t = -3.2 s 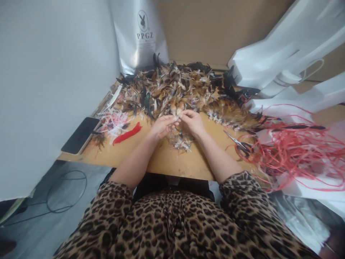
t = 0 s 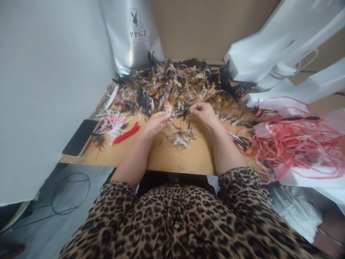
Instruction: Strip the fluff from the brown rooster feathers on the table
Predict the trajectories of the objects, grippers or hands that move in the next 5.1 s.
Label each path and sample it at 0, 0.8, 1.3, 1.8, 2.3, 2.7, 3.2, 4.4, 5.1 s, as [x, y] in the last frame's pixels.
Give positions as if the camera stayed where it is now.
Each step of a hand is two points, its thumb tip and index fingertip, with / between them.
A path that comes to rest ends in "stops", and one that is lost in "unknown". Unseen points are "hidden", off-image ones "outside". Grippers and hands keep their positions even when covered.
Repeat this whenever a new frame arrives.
bunch of brown feathers: [168, 107] [168, 106] [168, 106] [170, 106] [172, 108] [173, 109] [166, 103] [143, 97] [163, 104]
dark-tipped feather: [185, 112] [185, 108] [180, 115] [175, 118] hidden hidden hidden hidden hidden
left hand: [171, 116]/[170, 115] [170, 115]/[170, 115] [172, 114]/[170, 115] [173, 114]/[171, 116] [174, 116]/[174, 116] [175, 116]/[175, 117] [168, 110]/[167, 113] [148, 101]/[147, 104] [166, 110]/[165, 112]
right hand: [190, 111]/[190, 111] [188, 111]/[189, 112] [183, 116]/[183, 117] [177, 119]/[177, 120] [176, 112]/[179, 114] [175, 113]/[178, 115] [176, 114]/[176, 115] [158, 119]/[158, 120] [170, 107]/[173, 109]

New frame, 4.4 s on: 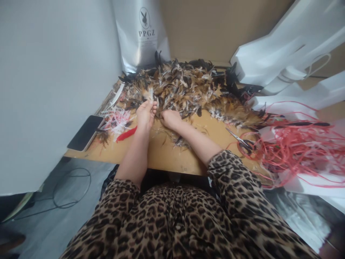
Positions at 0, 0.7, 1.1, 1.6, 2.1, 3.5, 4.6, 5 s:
bunch of brown feathers: [149, 95] [169, 104] [171, 103] [171, 102] [170, 100] [153, 98] [165, 103] [167, 104]
left hand: [154, 99]/[153, 102] [172, 110]/[170, 111] [174, 110]/[173, 112] [175, 112]/[173, 113] [175, 112]/[173, 113] [160, 103]/[160, 104] [171, 111]/[170, 112] [172, 112]/[172, 114]
right hand: [163, 118]/[163, 119] [176, 107]/[179, 109] [174, 108]/[175, 110] [173, 108]/[174, 109] [174, 107]/[174, 108] [172, 120]/[170, 121] [177, 111]/[177, 110] [176, 111]/[176, 112]

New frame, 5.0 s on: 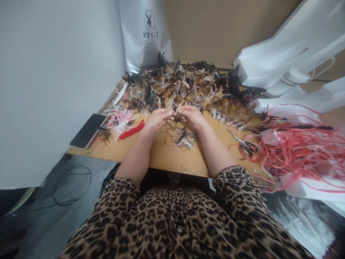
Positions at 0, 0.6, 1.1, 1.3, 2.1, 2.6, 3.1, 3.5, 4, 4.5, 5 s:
bunch of brown feathers: [169, 104] [171, 106] [168, 101] [171, 102] [154, 94] [139, 94] [141, 94] [156, 96] [161, 98] [166, 100] [170, 102]
fluffy brown feather: hidden hidden hidden hidden hidden hidden [159, 107] [182, 110] [189, 109] hidden hidden
left hand: [174, 112]/[173, 114] [173, 115]/[175, 115] [172, 109]/[171, 112] [175, 111]/[172, 113] [161, 101]/[160, 105] [148, 96]/[148, 101] [149, 97]/[150, 101] [164, 103]/[161, 107] [168, 106]/[165, 109] [172, 108]/[169, 111] [174, 111]/[172, 113]
right hand: [177, 111]/[178, 112] [175, 112]/[175, 111] [175, 107]/[176, 109] [175, 107]/[177, 109] [175, 109]/[175, 108] [167, 113]/[164, 112] [164, 108]/[163, 109] [184, 106]/[186, 107] [192, 107]/[192, 104] [200, 122]/[198, 121] [194, 126]/[192, 126]

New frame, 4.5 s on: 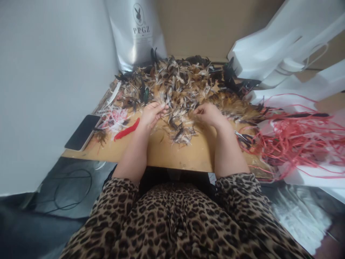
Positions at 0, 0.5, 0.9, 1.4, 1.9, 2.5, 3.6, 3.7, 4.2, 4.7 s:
bunch of brown feathers: [160, 96] [164, 98] [165, 99] [167, 99] [170, 101] [170, 101] [174, 104] stops
brown rooster feather: hidden hidden [182, 117] [187, 98] hidden hidden hidden hidden hidden hidden
left hand: [166, 104]/[164, 107] [169, 107]/[167, 110] [171, 108]/[169, 110] [173, 109]/[171, 111] [175, 109]/[175, 109] [174, 107]/[171, 112] [178, 112]/[177, 115] [178, 113]/[177, 115] [178, 114]/[178, 116] [177, 111]/[176, 114]
right hand: [196, 117]/[194, 116] [190, 121]/[189, 122] [185, 123]/[185, 119] [191, 98]/[192, 100] [176, 106]/[179, 109] [174, 108]/[174, 111] [176, 108]/[179, 110] [176, 108]/[179, 110] [175, 110]/[178, 111] [180, 108]/[181, 108]

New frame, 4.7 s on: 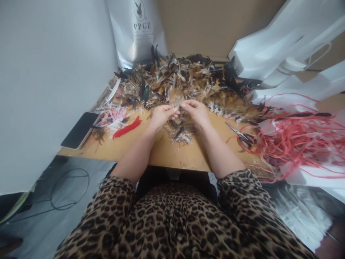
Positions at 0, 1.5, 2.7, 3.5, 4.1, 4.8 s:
right hand: [181, 105]/[182, 106] [179, 114]/[180, 114] [180, 105]/[183, 108] [186, 107]/[186, 107] [187, 111]/[185, 112] [186, 105]/[187, 105]

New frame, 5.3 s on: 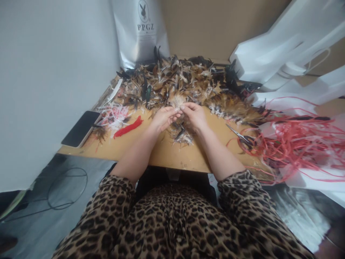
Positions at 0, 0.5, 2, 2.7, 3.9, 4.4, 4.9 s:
left hand: [179, 109]/[179, 111] [179, 109]/[178, 112] [181, 112]/[180, 115] [180, 112]/[179, 114] [180, 105]/[178, 108] [177, 102]/[176, 105] [176, 103]/[175, 105]
right hand: [180, 106]/[181, 107] [180, 108]/[180, 108] [180, 107]/[183, 110] [179, 108]/[182, 109] [186, 106]/[186, 105] [188, 115]/[185, 114] [189, 116]/[187, 117]

